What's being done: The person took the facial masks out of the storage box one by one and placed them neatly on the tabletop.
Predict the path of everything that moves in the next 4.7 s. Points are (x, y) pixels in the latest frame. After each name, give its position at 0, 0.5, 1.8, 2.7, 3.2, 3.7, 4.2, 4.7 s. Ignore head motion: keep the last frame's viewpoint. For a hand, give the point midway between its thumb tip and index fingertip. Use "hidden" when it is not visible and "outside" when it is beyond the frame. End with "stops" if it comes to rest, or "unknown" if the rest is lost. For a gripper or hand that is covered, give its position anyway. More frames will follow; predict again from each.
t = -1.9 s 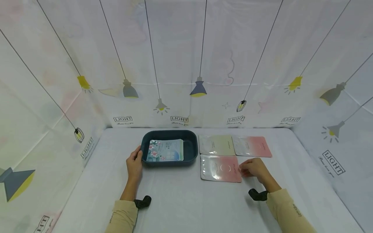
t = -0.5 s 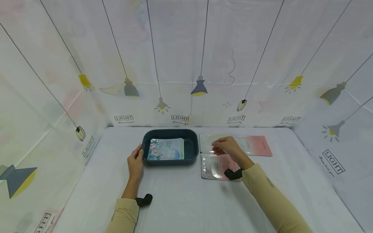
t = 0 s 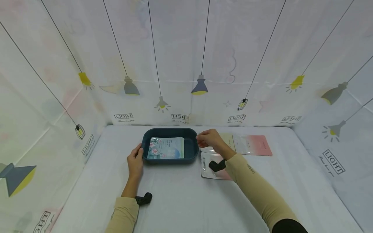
blue floral facial mask packet: (166, 148) (166, 148) (162, 147) (165, 144) (168, 142) (172, 141) (176, 138) (182, 138)
right hand: (201, 137) (185, 142) (181, 147) (181, 142) (186, 139) (190, 138) (194, 136) (201, 136)

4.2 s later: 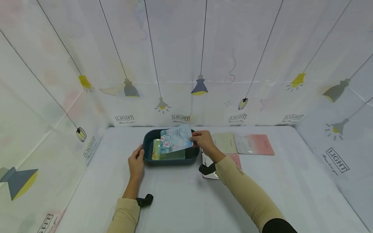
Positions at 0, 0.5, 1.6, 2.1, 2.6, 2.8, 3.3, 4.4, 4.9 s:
blue floral facial mask packet: (176, 139) (183, 139) (214, 141) (231, 142) (249, 148) (253, 153) (260, 160) (260, 166) (257, 165)
right hand: (195, 137) (202, 136) (234, 138) (251, 139) (269, 147) (273, 151) (281, 160) (282, 165) (264, 153)

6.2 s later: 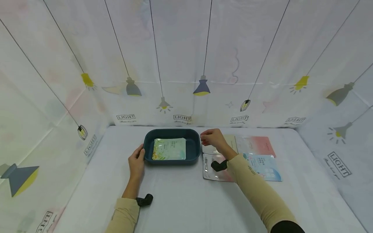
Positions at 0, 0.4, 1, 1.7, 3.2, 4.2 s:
green floral facial mask packet: (169, 149) (169, 149) (169, 149) (165, 149) (174, 144) (202, 147)
right hand: (205, 135) (191, 141) (186, 149) (183, 147) (193, 141) (221, 144)

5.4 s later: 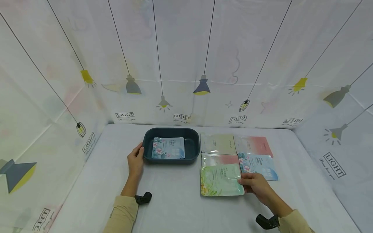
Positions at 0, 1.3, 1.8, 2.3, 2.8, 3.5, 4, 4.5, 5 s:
green floral facial mask packet: (221, 180) (225, 195) (223, 198) stops
right hand: (240, 177) (248, 185) (230, 158) (205, 140) (186, 140) (185, 145) (183, 145) (181, 144) (181, 142)

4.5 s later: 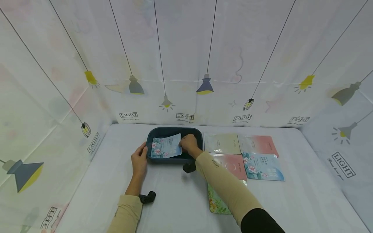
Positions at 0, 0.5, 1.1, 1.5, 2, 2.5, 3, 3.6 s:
blue floral facial mask packet: (167, 146) (168, 145) (174, 143) (180, 141) (192, 138) (210, 136) (227, 143) (247, 155)
right hand: (184, 144) (185, 142) (189, 137) (196, 135) (210, 132) (229, 132) (247, 140) (268, 153)

